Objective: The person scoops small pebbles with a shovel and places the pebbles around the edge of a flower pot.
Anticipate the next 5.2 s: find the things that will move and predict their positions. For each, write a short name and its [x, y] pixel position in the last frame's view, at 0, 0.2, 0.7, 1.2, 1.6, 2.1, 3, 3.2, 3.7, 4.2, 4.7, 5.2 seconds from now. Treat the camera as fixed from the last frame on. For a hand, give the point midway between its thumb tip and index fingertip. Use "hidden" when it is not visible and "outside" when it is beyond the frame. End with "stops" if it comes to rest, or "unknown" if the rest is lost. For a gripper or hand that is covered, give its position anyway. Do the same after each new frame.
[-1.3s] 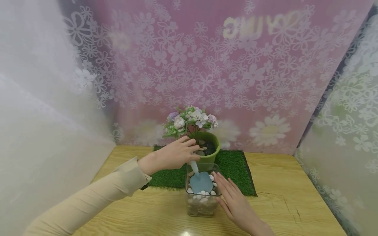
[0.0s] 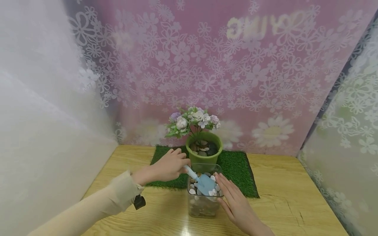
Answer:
light blue shovel: [203, 182] [202, 182] [202, 182] [202, 181] [199, 179] [191, 171] [189, 153] [193, 149] [200, 142] [205, 140] [208, 139] [203, 138]
scoop of white pebbles: [213, 192] [213, 191] [213, 190] [215, 188] [212, 183] [202, 172] [199, 152] [204, 148] [209, 140] [210, 139] [215, 143] [215, 144]
left hand: [192, 170] [191, 171] [189, 172] [189, 173] [184, 172] [174, 167] [174, 151] [180, 148] [191, 141] [201, 142] [202, 136] [193, 135]

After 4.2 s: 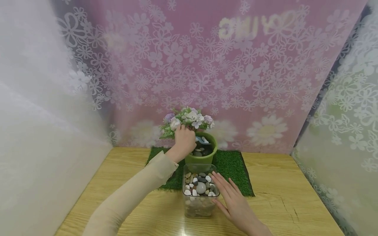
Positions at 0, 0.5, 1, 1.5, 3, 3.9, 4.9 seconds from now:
light blue shovel: [200, 140] [202, 140] [197, 138] [186, 147] [199, 182] [199, 184] [191, 178]
scoop of beige and white pebbles: hidden hidden hidden hidden [210, 191] [211, 190] [206, 182]
left hand: [196, 143] [197, 137] [187, 136] [172, 142] [189, 171] [185, 175] [175, 172]

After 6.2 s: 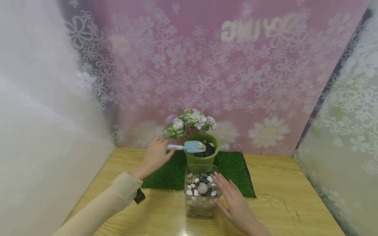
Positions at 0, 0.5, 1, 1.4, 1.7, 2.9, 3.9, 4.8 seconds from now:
light blue shovel: [190, 147] [195, 144] [199, 144] [196, 141] [191, 145] [191, 160] [196, 183] [201, 181]
left hand: [178, 146] [185, 146] [192, 143] [187, 140] [179, 142] [179, 147] [199, 166] [196, 167]

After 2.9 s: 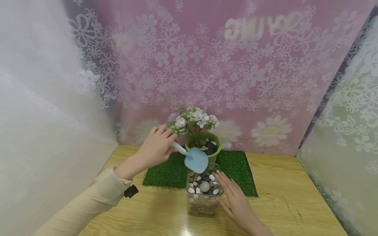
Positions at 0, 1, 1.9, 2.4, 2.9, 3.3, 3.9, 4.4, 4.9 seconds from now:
light blue shovel: [194, 158] [198, 181] [203, 179] [202, 177] [203, 180] [201, 179] [192, 170] [190, 166] [186, 152]
scoop of brown and white pebbles: hidden hidden hidden [213, 186] [216, 186] [216, 184] [207, 172] [204, 167] [199, 151]
left hand: [182, 145] [201, 164] [198, 165] [194, 166] [193, 172] [190, 173] [179, 166] [177, 164] [174, 152]

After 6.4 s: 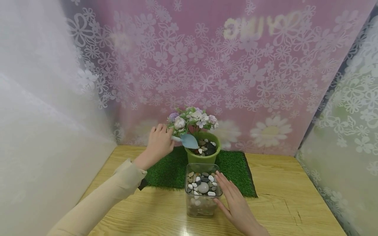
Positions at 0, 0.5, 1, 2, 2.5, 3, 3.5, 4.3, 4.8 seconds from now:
light blue shovel: [187, 141] [192, 148] [193, 165] [193, 172] [199, 176] [205, 181] [203, 183] stops
left hand: [177, 135] [179, 143] [185, 154] [192, 164] [196, 165] [198, 169] [195, 174] [191, 174] [190, 175]

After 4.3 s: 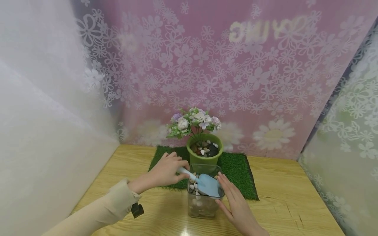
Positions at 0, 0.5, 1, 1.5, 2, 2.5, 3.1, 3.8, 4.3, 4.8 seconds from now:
light blue shovel: [205, 184] [205, 184] [199, 179] [194, 165] [195, 154] [197, 147] [202, 142] [197, 145] [196, 166] [199, 179]
dark gray pebble: [221, 192] [221, 191] [215, 184] [210, 167] [211, 153] [210, 146] hidden hidden hidden hidden
left hand: [193, 175] [192, 176] [186, 173] [179, 164] [183, 154] [189, 147] [195, 143] [185, 142] [187, 158] [192, 168]

